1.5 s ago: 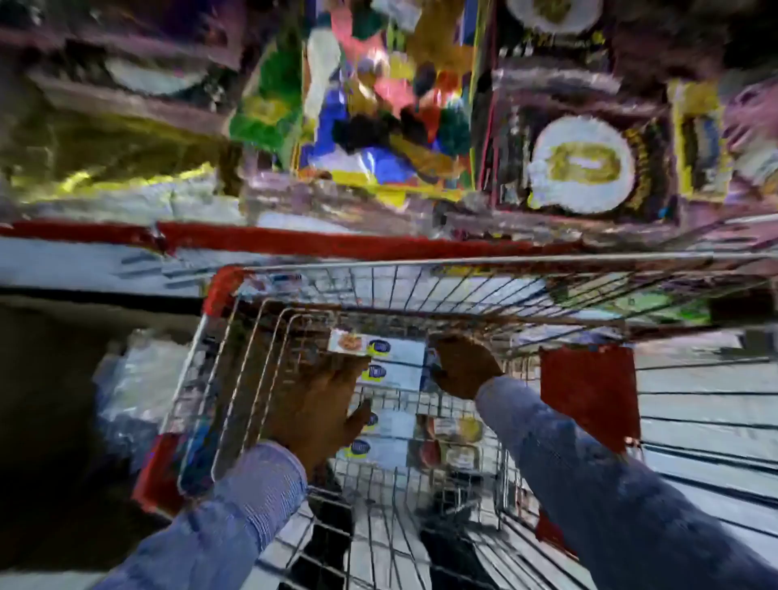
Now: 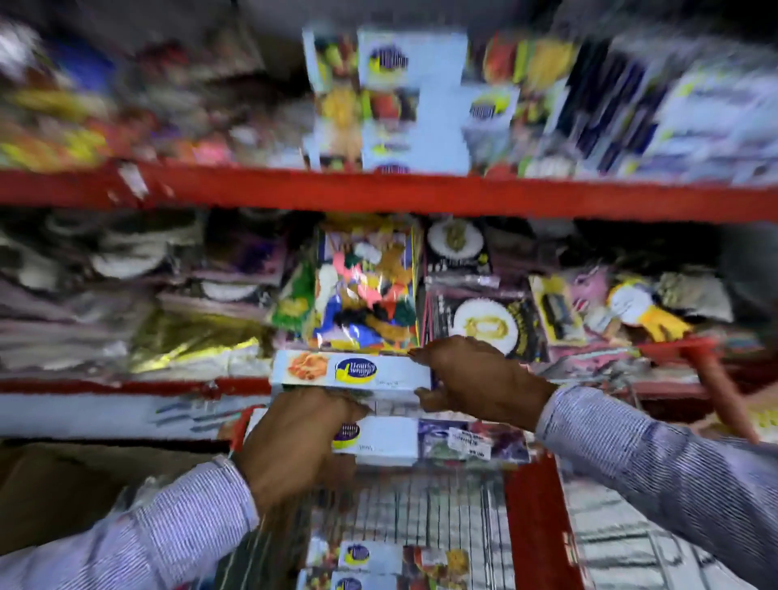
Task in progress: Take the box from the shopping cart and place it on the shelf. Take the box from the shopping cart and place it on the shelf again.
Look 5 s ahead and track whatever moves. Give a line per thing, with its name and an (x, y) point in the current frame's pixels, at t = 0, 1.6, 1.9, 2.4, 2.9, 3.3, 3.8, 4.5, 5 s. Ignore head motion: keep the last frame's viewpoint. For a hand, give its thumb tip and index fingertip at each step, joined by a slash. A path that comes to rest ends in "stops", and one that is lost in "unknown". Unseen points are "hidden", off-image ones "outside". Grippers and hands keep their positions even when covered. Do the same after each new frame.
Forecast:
light blue cling film box with pastry picture: (383, 373) (433, 110) (436, 93) (440, 100) stops
light blue cling film box with fruit picture: (389, 439) (415, 155) (433, 121) (439, 137) (432, 139) (444, 136) stops
light blue cling film box with fruit picture: (389, 558) (389, 558) (389, 558) (389, 558) (389, 558) (389, 558) (389, 558) (391, 543) (406, 498)
left hand: (365, 471)/(361, 418) (399, 159)/(409, 109) (413, 122)/(419, 72) (422, 128)/(421, 86) (410, 131)/(415, 88) (403, 263)/(403, 190) (343, 516)/(347, 508) (353, 577)/(353, 576) (357, 584)/(367, 563)
right hand: (412, 394)/(412, 369) (456, 97)/(442, 87) (475, 55)/(467, 66) (489, 99)/(480, 95) (488, 105)/(482, 96) (448, 259)/(468, 181) (414, 512)/(418, 469) (398, 557)/(400, 526) (413, 520)/(415, 488)

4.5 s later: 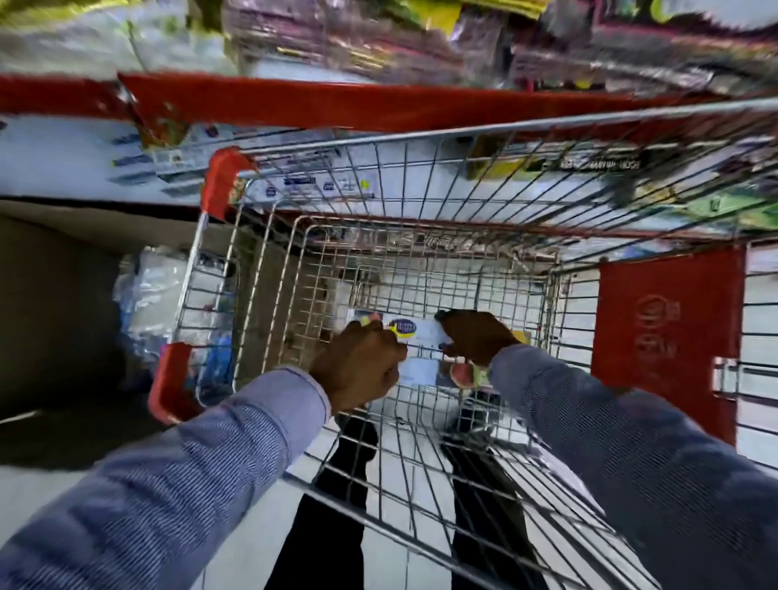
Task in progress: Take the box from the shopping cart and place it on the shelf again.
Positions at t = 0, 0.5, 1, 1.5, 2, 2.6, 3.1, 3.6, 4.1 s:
light blue cling film box with fruit picture: (434, 332) (465, 290) outside hidden hidden hidden hidden hidden hidden
light blue cling film box with fruit picture: (419, 371) (423, 366) (495, 284) hidden hidden hidden hidden hidden hidden
left hand: (392, 369)/(392, 367) (394, 369)/(404, 349) (446, 357)/(422, 236) unknown
right hand: (441, 346)/(444, 315) (469, 314)/(473, 278) (627, 62)/outside unknown

